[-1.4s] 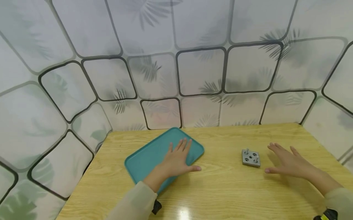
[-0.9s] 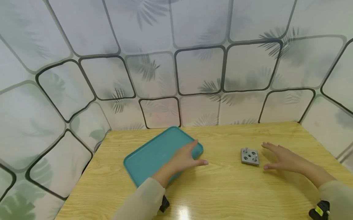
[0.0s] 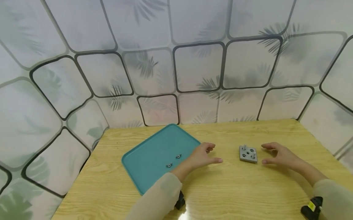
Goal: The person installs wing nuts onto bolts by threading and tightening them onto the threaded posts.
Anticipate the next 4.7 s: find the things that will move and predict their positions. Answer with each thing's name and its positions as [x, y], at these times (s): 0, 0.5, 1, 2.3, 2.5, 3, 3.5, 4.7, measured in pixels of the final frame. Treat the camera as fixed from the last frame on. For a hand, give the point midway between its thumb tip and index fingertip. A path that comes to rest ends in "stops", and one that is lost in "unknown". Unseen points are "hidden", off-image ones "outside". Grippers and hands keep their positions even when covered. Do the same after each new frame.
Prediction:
square metal plate with bolts: [248, 154] [248, 154] [248, 154] [245, 155] [244, 155] [241, 158] [237, 160] [229, 165]
left hand: [219, 152] [229, 155] [236, 154] [238, 156] [238, 157] [236, 160] [231, 160] [224, 167]
right hand: [261, 153] [258, 152] [256, 153] [250, 155] [250, 156] [247, 158] [241, 160] [234, 165]

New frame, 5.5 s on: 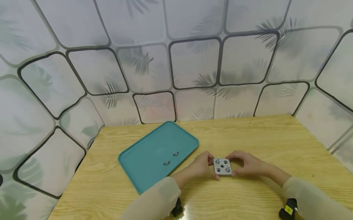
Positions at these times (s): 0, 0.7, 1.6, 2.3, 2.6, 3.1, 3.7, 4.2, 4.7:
square metal plate with bolts: [222, 167] [219, 172] [216, 178] [212, 179] stops
left hand: [217, 169] [213, 175] [210, 180] [206, 182] stops
right hand: [227, 165] [224, 171] [221, 177] [217, 178] stops

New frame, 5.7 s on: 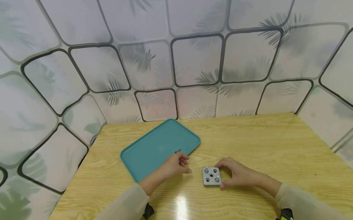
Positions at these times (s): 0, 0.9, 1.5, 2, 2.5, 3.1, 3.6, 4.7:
metal wing nut: [168, 160] [168, 160] [168, 160] [168, 160] [168, 160] [170, 159] [180, 161] [203, 172]
left hand: [190, 165] [172, 158] [165, 159] [166, 161] [167, 161] [169, 159] [178, 162] [202, 172]

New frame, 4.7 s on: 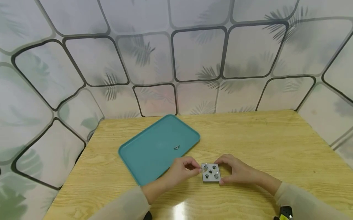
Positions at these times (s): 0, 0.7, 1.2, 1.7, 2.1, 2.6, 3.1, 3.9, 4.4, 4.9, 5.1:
metal wing nut: [203, 170] [214, 171] [216, 171] stops
left hand: [201, 170] [213, 171] [215, 172] [215, 172] [215, 169] [215, 167] [215, 172] [213, 172] [212, 172] [215, 173] [217, 174]

